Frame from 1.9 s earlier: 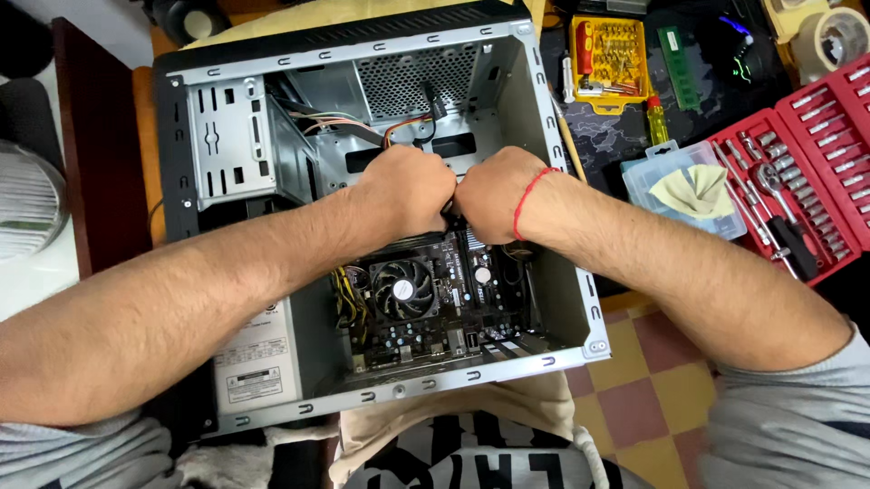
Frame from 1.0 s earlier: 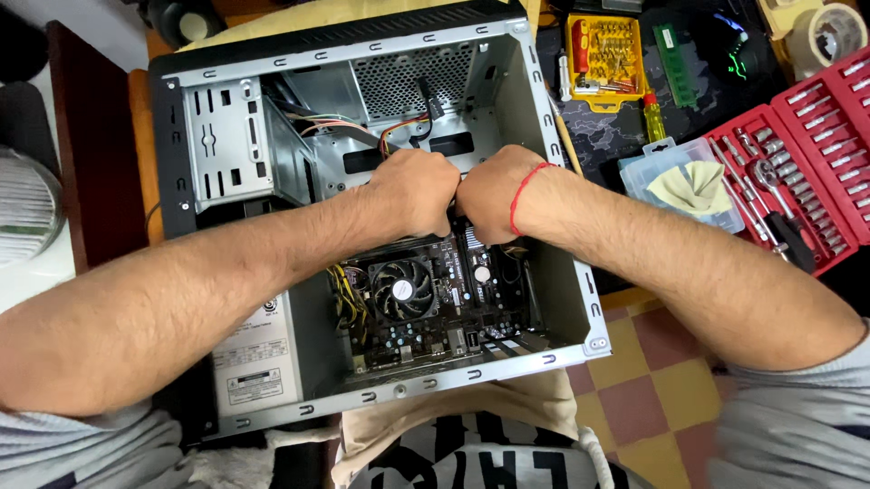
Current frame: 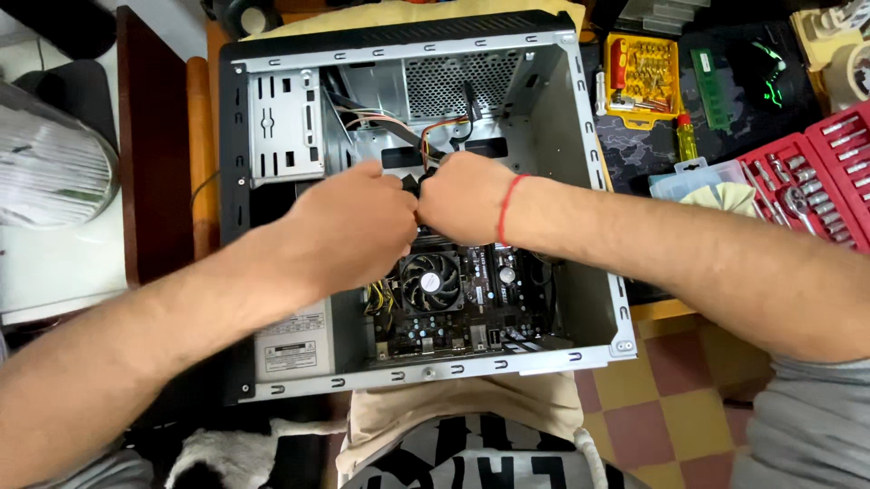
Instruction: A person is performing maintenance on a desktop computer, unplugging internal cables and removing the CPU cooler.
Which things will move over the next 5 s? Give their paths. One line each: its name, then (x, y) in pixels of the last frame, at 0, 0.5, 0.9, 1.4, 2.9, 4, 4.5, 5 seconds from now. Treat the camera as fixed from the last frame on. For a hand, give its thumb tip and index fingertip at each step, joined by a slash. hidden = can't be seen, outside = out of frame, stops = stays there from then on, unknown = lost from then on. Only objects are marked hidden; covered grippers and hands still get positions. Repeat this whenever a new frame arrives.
bundle of multicolored internal cables: (413, 193) (411, 185) (407, 182) (403, 184) (472, 200) stops
left hand: (407, 242)/(384, 252) (421, 245)/(408, 254) (421, 252)/(410, 258) (416, 233)/(408, 248) (466, 210)/(454, 207) (463, 210)/(455, 205) (458, 197)/(445, 192) (466, 209)/(451, 208)
right hand: (429, 204)/(448, 216) (429, 205)/(447, 217) (428, 201)/(447, 211) (435, 218)/(441, 212) (520, 219)/(514, 210) (506, 228)/(518, 214) (497, 227)/(507, 213) (505, 225)/(510, 218)

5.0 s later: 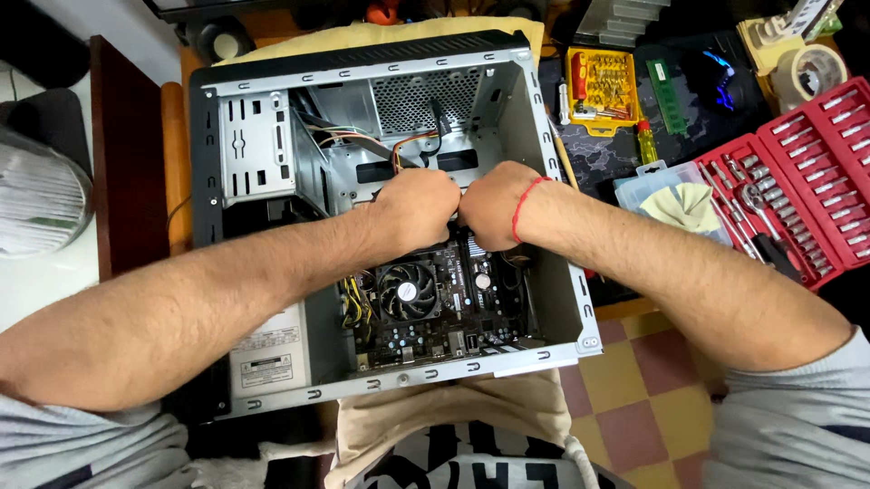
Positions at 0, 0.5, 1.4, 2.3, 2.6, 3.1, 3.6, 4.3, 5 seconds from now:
bundle of multicolored internal cables: (451, 212) (452, 215) (422, 207) (386, 201) (386, 200) (383, 199) (409, 202) (447, 210) (451, 210)
left hand: (445, 221)/(430, 221) (445, 225)/(432, 220) (406, 204)/(395, 221) (378, 267)/(374, 264) (368, 278)/(366, 268) (368, 281)/(369, 273) (387, 240)/(375, 257) (439, 202)/(425, 211) (435, 230)/(430, 217)
right hand: (483, 236)/(488, 228) (475, 243)/(492, 217) (460, 230)/(469, 226) (412, 221)/(427, 225) (409, 219)/(427, 225) (395, 220)/(418, 227) (435, 221)/(447, 210) (477, 240)/(489, 229) (495, 333)/(543, 323)

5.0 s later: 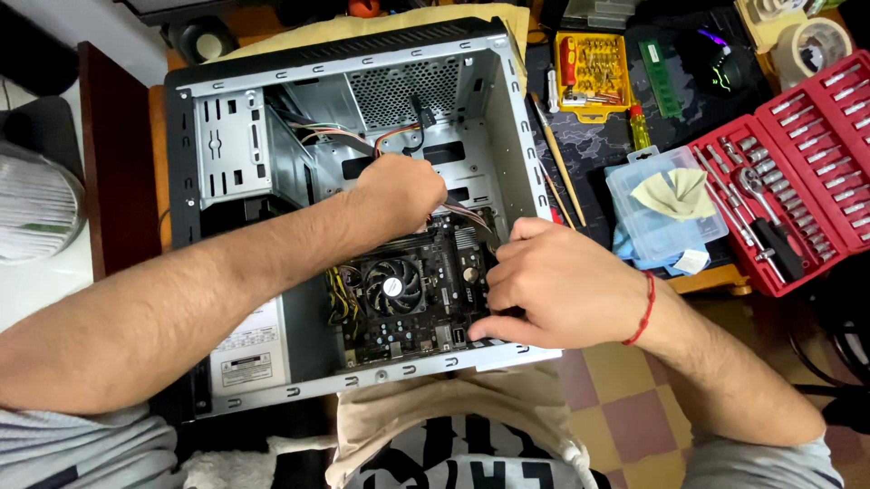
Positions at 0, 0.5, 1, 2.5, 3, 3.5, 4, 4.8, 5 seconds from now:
bundle of multicolored internal cables: (438, 204) (416, 202) (407, 195) (400, 194) (405, 201) (426, 199) (431, 207) (443, 200) (443, 205)
left hand: (422, 225)/(416, 212) (385, 192)/(381, 204) (378, 203)/(374, 225) (382, 198)/(378, 210) (384, 216)/(384, 195) (391, 199)/(401, 203) (400, 206)/(411, 213) (400, 198)/(409, 201) (430, 234)/(424, 219)
right hand: (471, 329)/(522, 318) (470, 316)/(497, 307) (437, 215)/(438, 213) (436, 224)/(432, 203) (466, 233)/(476, 225) (477, 339)/(503, 328) (472, 367)/(506, 341) stops

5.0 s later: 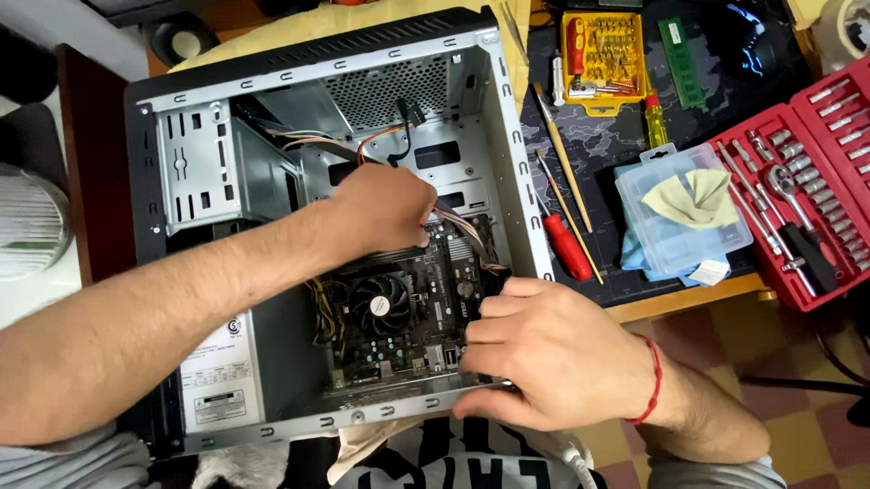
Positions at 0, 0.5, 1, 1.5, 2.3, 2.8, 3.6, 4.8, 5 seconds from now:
open desktop computer case: (344, 231) (342, 232) (353, 234) (353, 234) (353, 234) (353, 234) (352, 237) (337, 247) (323, 242)
bundle of multicolored internal cables: (435, 213) (435, 217) (424, 215) (422, 216) (414, 221) (425, 226) (281, 349) stops
left hand: (421, 245)/(415, 228) (414, 239)/(407, 223) (419, 239)/(412, 225) (414, 235)/(408, 219) (407, 243)/(395, 220) (397, 239)/(405, 220) (125, 285)/(83, 221) (129, 389)/(91, 293) (124, 402)/(67, 311)
right hand: (448, 409)/(497, 376) (446, 405)/(489, 368) (474, 232)/(483, 235) (475, 229)/(479, 232) (439, 251)/(461, 251) (467, 311)/(470, 312) (515, 244)/(529, 177) (567, 280)/(583, 183) (565, 284)/(588, 180)

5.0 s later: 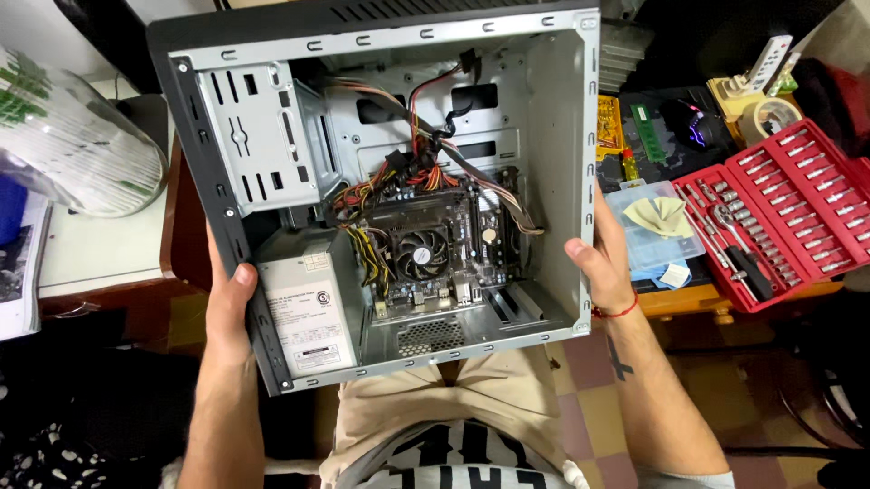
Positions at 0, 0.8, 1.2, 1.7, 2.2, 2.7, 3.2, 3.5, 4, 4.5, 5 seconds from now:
open desktop computer case: (389, 197) (389, 190) (390, 191) (393, 193) (385, 196) (395, 190) (399, 193) (406, 207) (411, 240) (414, 240) (413, 226)
bundle of multicolored internal cables: (419, 166) (419, 166) (419, 166) (419, 166) (428, 162) (419, 210) stops
left hand: (254, 254)/(215, 197) (264, 261)/(195, 189) (264, 244)/(198, 185) (267, 248)/(198, 194) (263, 259)/(192, 207) (266, 240)/(200, 183) (272, 227)/(215, 166) (273, 233)/(221, 175) (269, 231)/(242, 183) (261, 206)/(264, 170) (266, 184)/(270, 158)
right hand: (566, 237)/(584, 166) (554, 253)/(588, 168) (558, 253)/(595, 175) (445, 235)/(443, 196) (426, 237)/(415, 215) (519, 217)/(502, 210) (556, 229)/(605, 134) (586, 238)/(610, 139) (592, 239)/(577, 166) (578, 216)/(557, 164) (559, 194)/(545, 154)

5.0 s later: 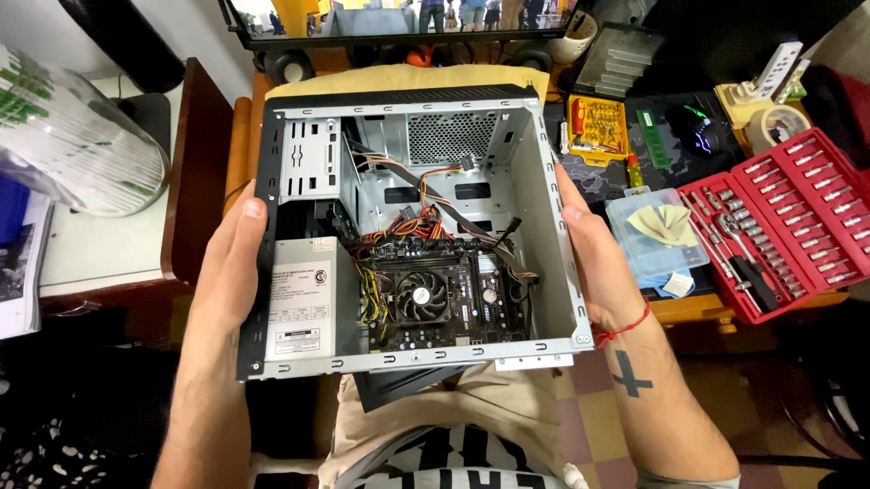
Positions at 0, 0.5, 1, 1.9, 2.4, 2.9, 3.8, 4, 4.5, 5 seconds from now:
open desktop computer case: (415, 231) (413, 227) (418, 215) (416, 212) stops
black case side panel: (408, 384) (408, 384) (408, 384) (408, 384) (444, 392) (445, 382) (410, 348) (410, 348) (410, 348) hidden
bundle of multicolored internal cables: (420, 221) (420, 221) (420, 221) (420, 221) (420, 221) (420, 221) (420, 221) (420, 221) (420, 221) (439, 192)
left hand: (265, 192)/(271, 164) (270, 180)/(274, 152) (276, 174)/(265, 155) (225, 358)/(241, 292) (380, 413)/(269, 361) (380, 391)/(287, 361) (329, 375)/(275, 347) (233, 361)/(172, 298) (355, 255)/(376, 227) (433, 200)/(425, 189)
right hand: (563, 206)/(550, 161) (557, 198)/(545, 153) (562, 186)/(552, 147) (612, 300)/(578, 236) (525, 364)/(539, 293) (518, 347)/(549, 284) (557, 332)/(564, 281) (645, 308)/(624, 237) (496, 262)/(476, 237) (490, 241)/(516, 247)

